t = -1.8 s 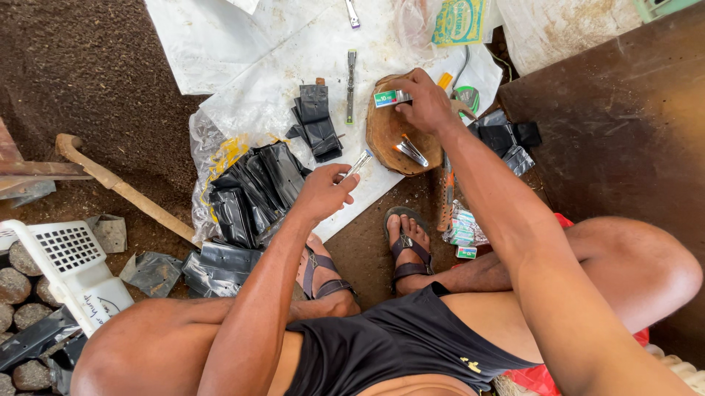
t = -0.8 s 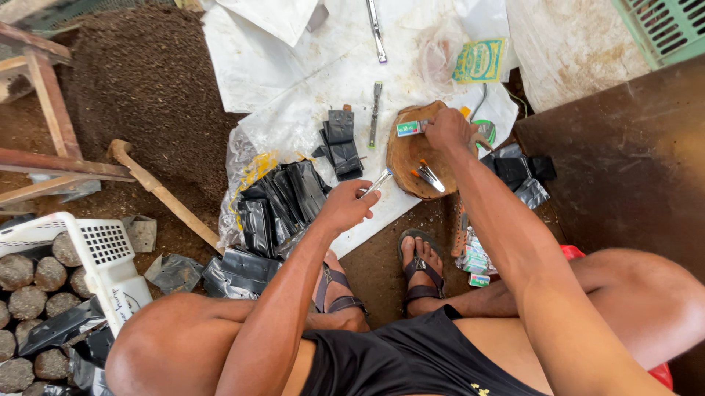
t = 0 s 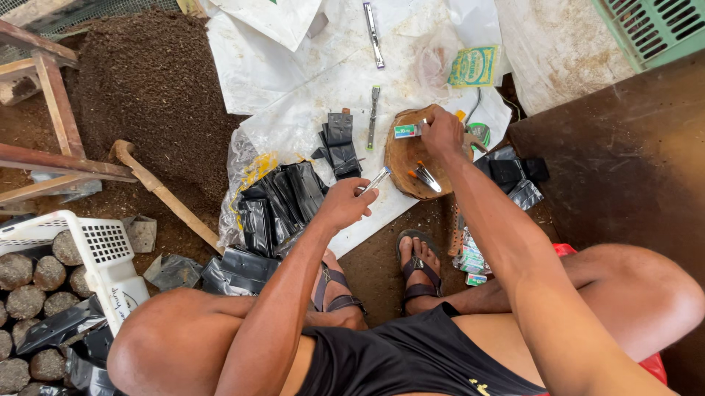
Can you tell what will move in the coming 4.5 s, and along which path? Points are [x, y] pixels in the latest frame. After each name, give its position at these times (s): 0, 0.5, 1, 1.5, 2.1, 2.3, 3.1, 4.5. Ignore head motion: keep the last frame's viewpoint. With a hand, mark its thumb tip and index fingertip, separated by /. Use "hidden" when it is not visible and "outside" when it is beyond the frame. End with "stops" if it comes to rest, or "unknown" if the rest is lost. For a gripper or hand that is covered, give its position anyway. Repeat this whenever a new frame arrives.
silver stapler with purple tip: [374, 180] [371, 178] [368, 175] [371, 177] [365, 177] [369, 185] [386, 197] [374, 225]
left hand: [377, 191]/[367, 184] [371, 187]/[364, 181] [369, 188]/[361, 181] [368, 188]/[360, 181] [363, 187]/[357, 185] [362, 184]/[361, 193] [374, 203]/[366, 200] [384, 223]/[362, 212]
right hand: [422, 124]/[430, 121] [424, 131]/[426, 126] [410, 163]/[408, 164] [409, 176]/[407, 163] [407, 171]/[405, 165] [406, 173]/[404, 167] [400, 145]/[402, 139] [388, 226]/[386, 217]

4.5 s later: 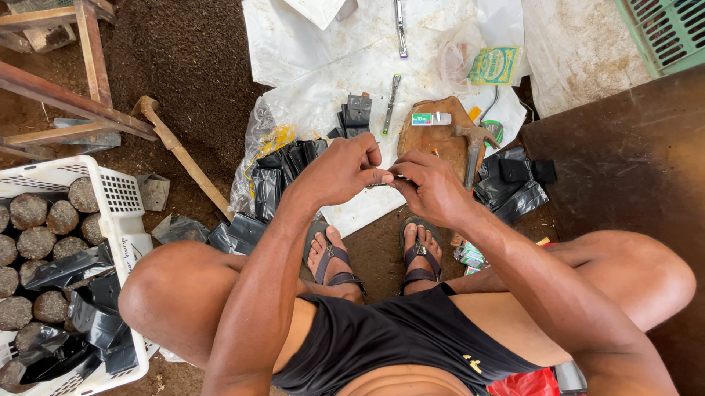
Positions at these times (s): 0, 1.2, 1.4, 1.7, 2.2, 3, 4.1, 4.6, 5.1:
silver stapler with purple tip: [381, 180] [382, 180] [400, 161] [420, 144] [396, 157] [388, 123] [393, 144] stops
orange-tipped metal stapler: [433, 162] [433, 162] [433, 162] [433, 162] [433, 162] [433, 162] [410, 152] [386, 146] [394, 140]
left hand: [391, 178]/[371, 167] [374, 186]/[354, 173] [379, 175]/[362, 166] [377, 171]/[367, 162] [376, 176]/[378, 170] [348, 123]/[342, 121] [378, 163]/[365, 151] [382, 158]/[381, 148] [375, 148]/[374, 134]
right hand: [394, 183]/[393, 174] [371, 196]/[365, 186] [387, 181]/[383, 167] [396, 167]/[392, 153] [382, 174]/[388, 138] [382, 169]/[390, 171] [409, 164]/[415, 153] [384, 164]/[390, 140] [436, 141]/[437, 123]

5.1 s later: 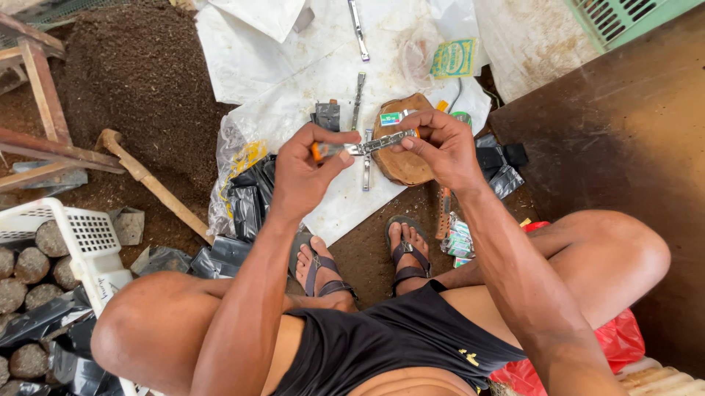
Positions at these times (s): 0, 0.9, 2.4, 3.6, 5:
orange-tipped metal stapler: [363, 146] [377, 163] [357, 150] [356, 167] [369, 177]
left hand: [347, 156]/[343, 143] [373, 170]/[369, 188] [363, 168]/[370, 161] [345, 161]/[359, 165] [358, 173]/[368, 174]
right hand: [406, 141]/[404, 124] [395, 159]/[388, 145] [363, 161]/[369, 146] [365, 184]/[358, 166] [373, 179]/[367, 166]

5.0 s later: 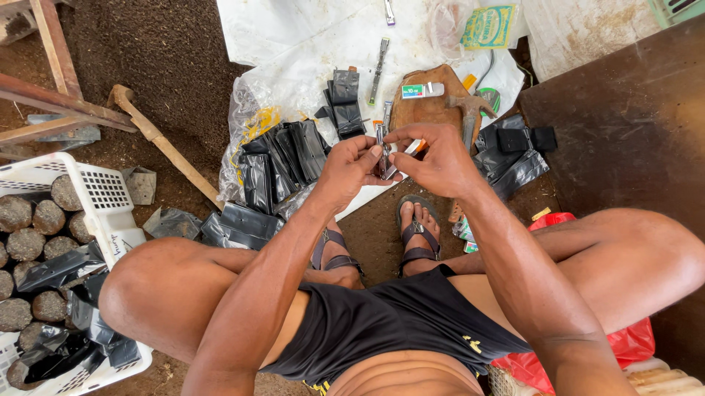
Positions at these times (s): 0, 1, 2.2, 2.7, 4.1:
orange-tipped metal stapler: [390, 155] [383, 170] [381, 171] [380, 165] [386, 117]
left hand: [378, 149]/[388, 150] [378, 187]/[385, 176] [382, 186]/[378, 164] [376, 177]/[373, 157] [365, 126]/[345, 103]
right hand: [394, 157]/[389, 143] [381, 174]/[388, 173] [377, 174]/[387, 169] [375, 173]/[381, 166] [375, 123]/[381, 112]

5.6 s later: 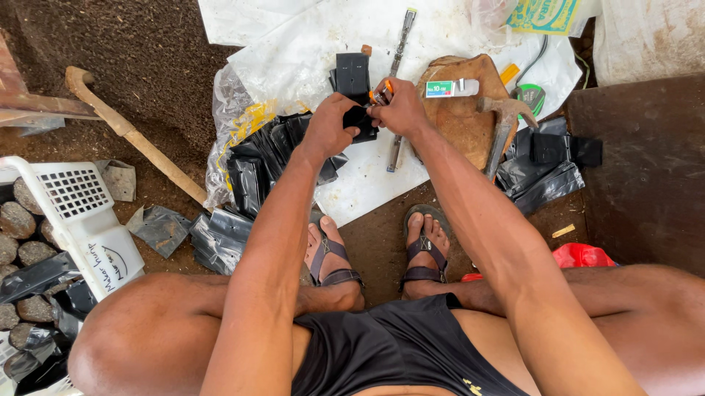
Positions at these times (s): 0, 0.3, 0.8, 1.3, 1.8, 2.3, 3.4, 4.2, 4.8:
orange-tipped metal stapler: [380, 96] [385, 100] [381, 106] [412, 106] [444, 148] [457, 169] [447, 199] [450, 199] [456, 205]
bundle of folded black plastic bags: [354, 88] [351, 88] [357, 98] [380, 105] [388, 115] [393, 117] [384, 136] [368, 127] [369, 123]
left hand: [357, 131]/[357, 112] [347, 116]/[353, 104] [351, 118]/[350, 94] [331, 102]/[329, 109] [389, 194]/[356, 155] [393, 226]/[388, 207] [389, 210]/[397, 206] [371, 212]/[355, 183] [376, 204]/[387, 183]
right hand: [370, 110]/[376, 100] [377, 116]/[381, 111] [367, 125]/[373, 106] [390, 125]/[391, 113] [412, 171]/[422, 159] [415, 187]/[434, 179] [408, 221]/[418, 203] [402, 215]/[419, 189] [402, 213]/[416, 197]

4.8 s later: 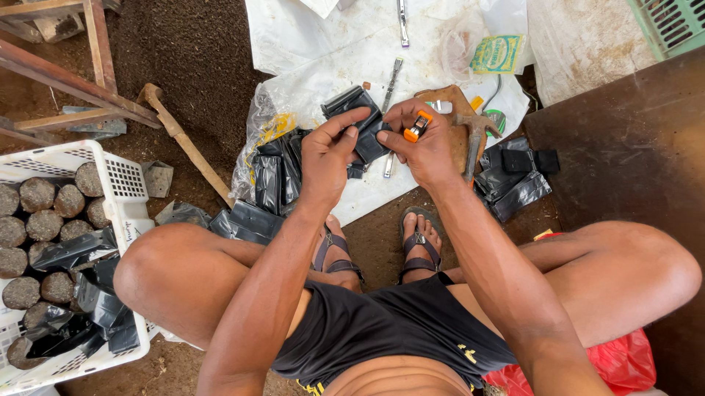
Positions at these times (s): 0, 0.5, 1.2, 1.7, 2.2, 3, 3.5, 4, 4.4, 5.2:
orange-tipped metal stapler: [418, 126] [420, 127] [420, 130] [423, 123] [426, 126] [373, 146] [374, 143] [379, 144] [379, 148] [375, 152]
bundle of folded black plastic bags: [357, 121] [350, 116] [354, 120] [357, 125] [353, 117] [326, 100] [329, 101] [331, 98] [342, 100] [343, 99]
left hand: [356, 131]/[365, 114] [351, 133]/[359, 108] [359, 153]/[374, 118] [363, 152]/[379, 126] [361, 137]/[368, 116] [339, 125]/[340, 92] [349, 143]/[347, 91] [344, 142]/[357, 97] [354, 145]/[367, 101] [352, 147]/[367, 102]
right hand: [376, 136]/[386, 121] [384, 129]/[393, 132] [387, 130]/[398, 132] [389, 127]/[395, 131] [389, 138]/[402, 134] [367, 159]/[372, 148] [366, 150]/[372, 141] [373, 150]/[382, 137] [369, 150]/[380, 139] [383, 162]/[395, 125]

